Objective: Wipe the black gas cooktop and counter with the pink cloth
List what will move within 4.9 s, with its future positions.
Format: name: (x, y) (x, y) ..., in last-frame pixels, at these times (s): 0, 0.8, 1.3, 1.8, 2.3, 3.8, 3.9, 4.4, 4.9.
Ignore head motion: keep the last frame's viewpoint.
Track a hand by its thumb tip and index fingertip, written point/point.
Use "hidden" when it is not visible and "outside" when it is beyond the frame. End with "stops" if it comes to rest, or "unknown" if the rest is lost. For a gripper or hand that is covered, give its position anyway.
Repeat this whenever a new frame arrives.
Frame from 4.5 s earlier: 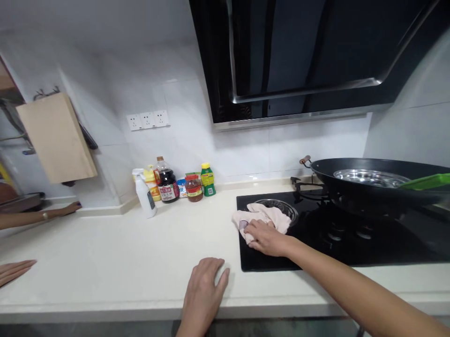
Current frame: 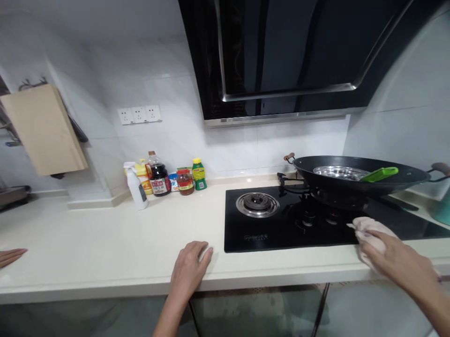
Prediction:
pink cloth: hidden (219, 260) (223, 266) (281, 261) (235, 270) (205, 242) (204, 243) (208, 220) (215, 254)
left hand: (209, 249)/(209, 247) (202, 245)/(205, 239) (233, 278)/(234, 248) (301, 298)/(295, 265) (235, 299)/(236, 262) (193, 223)/(188, 219) (192, 225)/(188, 218) (213, 224)/(208, 215) (210, 265)/(214, 251)

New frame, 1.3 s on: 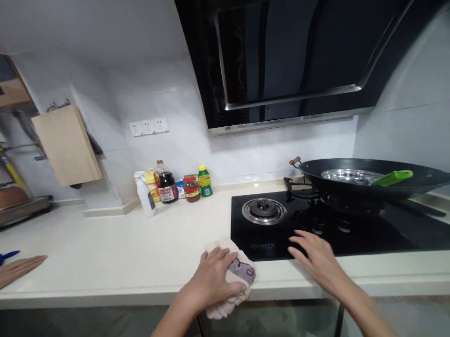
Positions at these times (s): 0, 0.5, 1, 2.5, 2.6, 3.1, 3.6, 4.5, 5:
pink cloth: (231, 275) (291, 273) (243, 280) (212, 250) (211, 251) (215, 228) (222, 263) (145, 305) (214, 303)
left hand: (240, 289)/(241, 257) (314, 315)/(306, 277) (244, 312)/(243, 272) (200, 230)/(195, 226) (199, 233)/(195, 225) (220, 231)/(215, 222) (217, 274)/(221, 259) (132, 319)/(139, 307) (210, 317)/(217, 315)
right hand: (291, 251)/(289, 244) (307, 254)/(305, 247) (309, 257)/(306, 248) stops

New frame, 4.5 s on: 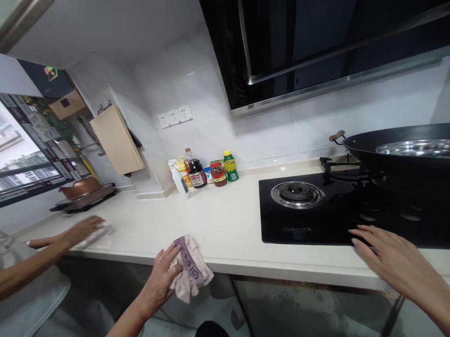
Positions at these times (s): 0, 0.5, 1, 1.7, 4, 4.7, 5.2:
pink cloth: (188, 268) (246, 273) (326, 283) (204, 259) (257, 184) (274, 228) (282, 230)
left hand: (180, 276)/(185, 269) (244, 285)/(250, 284) (328, 302)/(328, 293) (209, 241)/(211, 231) (258, 181)/(255, 182) (268, 234)/(271, 226) (291, 250)/(283, 202)
right hand: (354, 246)/(350, 233) (354, 244)/(350, 231) (355, 244)/(350, 232) (354, 248)/(348, 234) (348, 246)/(346, 234) (350, 240)/(346, 231) (288, 242)/(274, 216)

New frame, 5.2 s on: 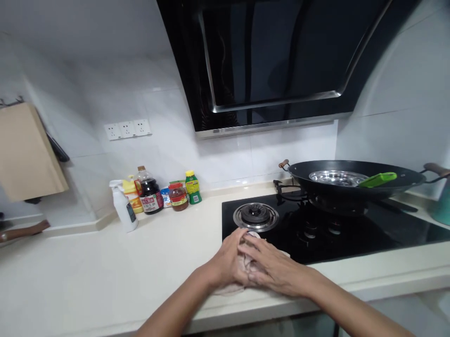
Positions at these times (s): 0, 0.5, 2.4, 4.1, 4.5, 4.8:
pink cloth: (245, 263) (229, 247) (277, 224) (268, 201) (291, 210) (286, 215)
left hand: (254, 287)/(246, 230) (209, 224)/(210, 220) (235, 263)/(237, 245) (231, 256)/(232, 241) (230, 254)/(231, 242) (234, 257)/(233, 239)
right hand: (251, 280)/(237, 249) (226, 259)/(224, 248) (267, 234)/(267, 227) (265, 203)/(265, 198) (286, 211)/(287, 204) (285, 220)/(287, 212)

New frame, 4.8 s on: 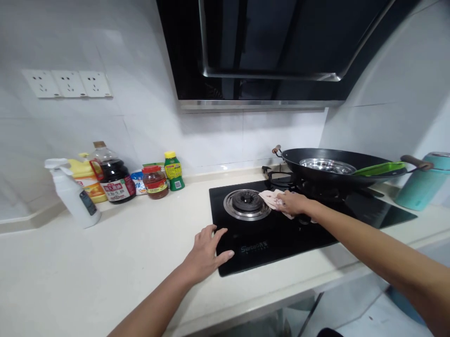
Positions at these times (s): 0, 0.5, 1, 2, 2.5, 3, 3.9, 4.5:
pink cloth: (277, 201) (265, 229) (329, 236) (340, 233) (331, 201) (344, 213) (262, 227) (278, 194)
left hand: (229, 250)/(226, 230) (228, 247)/(225, 229) (205, 282)/(206, 263) (204, 281)/(200, 265) (205, 281)/(201, 266) (207, 281)/(200, 265) (203, 282)/(198, 265) (200, 282)/(198, 266)
right hand: (276, 207)/(277, 199) (254, 244)/(252, 232) (324, 238)/(324, 235) (336, 219)/(330, 225) (335, 198)/(326, 192) (347, 216)/(340, 209) (257, 209)/(252, 209) (273, 184)/(273, 183)

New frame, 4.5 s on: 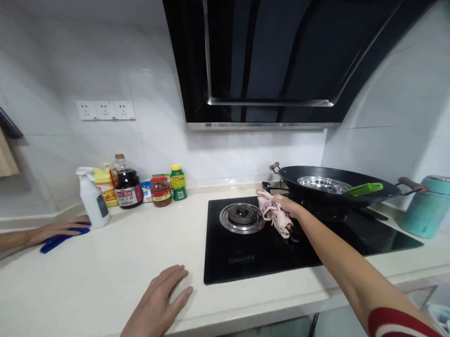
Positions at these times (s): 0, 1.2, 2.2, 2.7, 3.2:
pink cloth: (274, 212) hidden (257, 273) (340, 308) (446, 327)
left hand: (186, 289)/(187, 274) (188, 292)/(188, 275) (229, 261)/(225, 247) (328, 290)/(309, 258) (410, 317)/(398, 271)

